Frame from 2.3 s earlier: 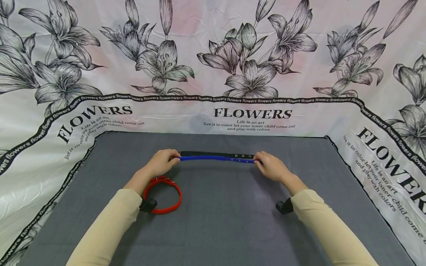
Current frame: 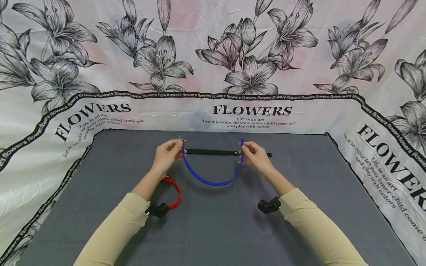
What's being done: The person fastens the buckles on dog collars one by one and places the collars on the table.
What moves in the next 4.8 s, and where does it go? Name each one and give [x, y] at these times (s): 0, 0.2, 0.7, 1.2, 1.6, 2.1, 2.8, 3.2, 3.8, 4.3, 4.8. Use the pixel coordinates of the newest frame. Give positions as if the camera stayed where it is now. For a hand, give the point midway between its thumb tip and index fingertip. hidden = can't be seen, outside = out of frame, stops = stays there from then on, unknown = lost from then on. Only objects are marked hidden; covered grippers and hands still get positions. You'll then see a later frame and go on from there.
blue dog collar: [213, 183] [214, 187] [214, 195] [215, 198] [216, 203] [217, 202] [214, 199] [211, 197] [213, 198] [215, 199] [213, 195]
left hand: [188, 141] [192, 143] [203, 151] [209, 156] [213, 158] [216, 161] [215, 158] [215, 159] [214, 155] [216, 157] [211, 153]
right hand: [243, 146] [239, 149] [233, 154] [226, 160] [222, 164] [222, 163] [220, 163] [221, 164] [221, 163] stops

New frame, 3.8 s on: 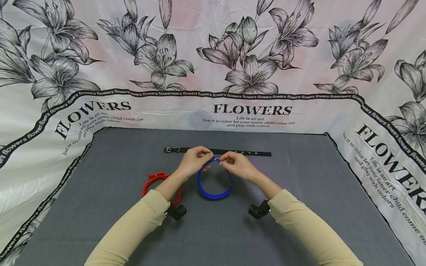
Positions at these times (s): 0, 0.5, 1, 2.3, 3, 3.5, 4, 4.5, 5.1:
right hand: [223, 162] [220, 159] [222, 159] [221, 156] [223, 151] [222, 157] [222, 163] stops

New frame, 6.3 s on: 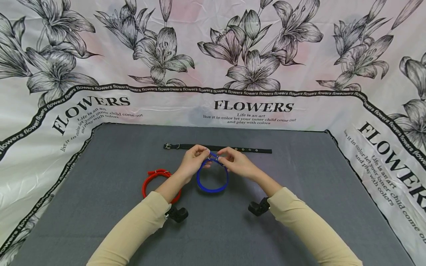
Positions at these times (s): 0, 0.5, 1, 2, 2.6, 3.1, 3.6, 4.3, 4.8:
left hand: [213, 150] [213, 152] [218, 156] [209, 148] [213, 152] [216, 153] [214, 151] [219, 160] [220, 160]
right hand: [221, 156] [221, 159] [220, 159] [223, 161] [222, 163] [221, 163] [222, 166] [223, 162] [224, 161]

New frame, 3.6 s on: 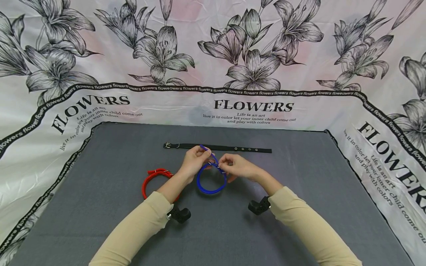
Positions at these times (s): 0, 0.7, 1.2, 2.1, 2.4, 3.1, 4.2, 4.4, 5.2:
blue dog collar: [211, 192] [210, 189] [209, 188] [209, 188] [209, 187] stops
left hand: [214, 151] [219, 159] [220, 159] [221, 160] [221, 160] [217, 157] [218, 155] [218, 155] [220, 157]
right hand: [222, 166] [223, 162] [224, 161] [222, 161] [222, 161] [225, 156] [224, 161] [224, 159] [225, 151]

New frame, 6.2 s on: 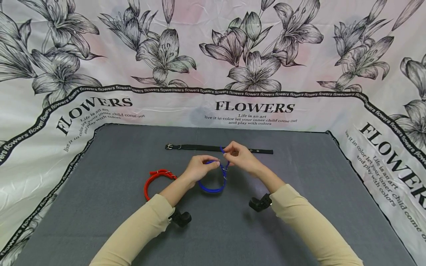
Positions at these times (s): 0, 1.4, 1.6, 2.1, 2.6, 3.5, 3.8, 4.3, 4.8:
right hand: [227, 154] [227, 166] [226, 164] [226, 159] [225, 159] [226, 160] [226, 163] stops

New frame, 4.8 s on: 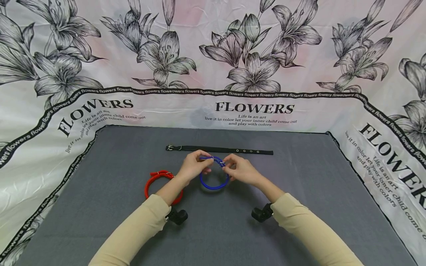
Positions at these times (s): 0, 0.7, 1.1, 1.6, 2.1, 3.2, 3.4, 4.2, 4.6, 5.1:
blue dog collar: [214, 188] [213, 198] stops
left hand: [216, 158] [211, 174] [210, 177] [212, 177] [208, 159] [193, 145] [192, 147] [190, 147] [189, 142] [187, 146]
right hand: [225, 165] [223, 174] [223, 176] [224, 176] [237, 162] [255, 151] [255, 152] [256, 151] [258, 148] [259, 149]

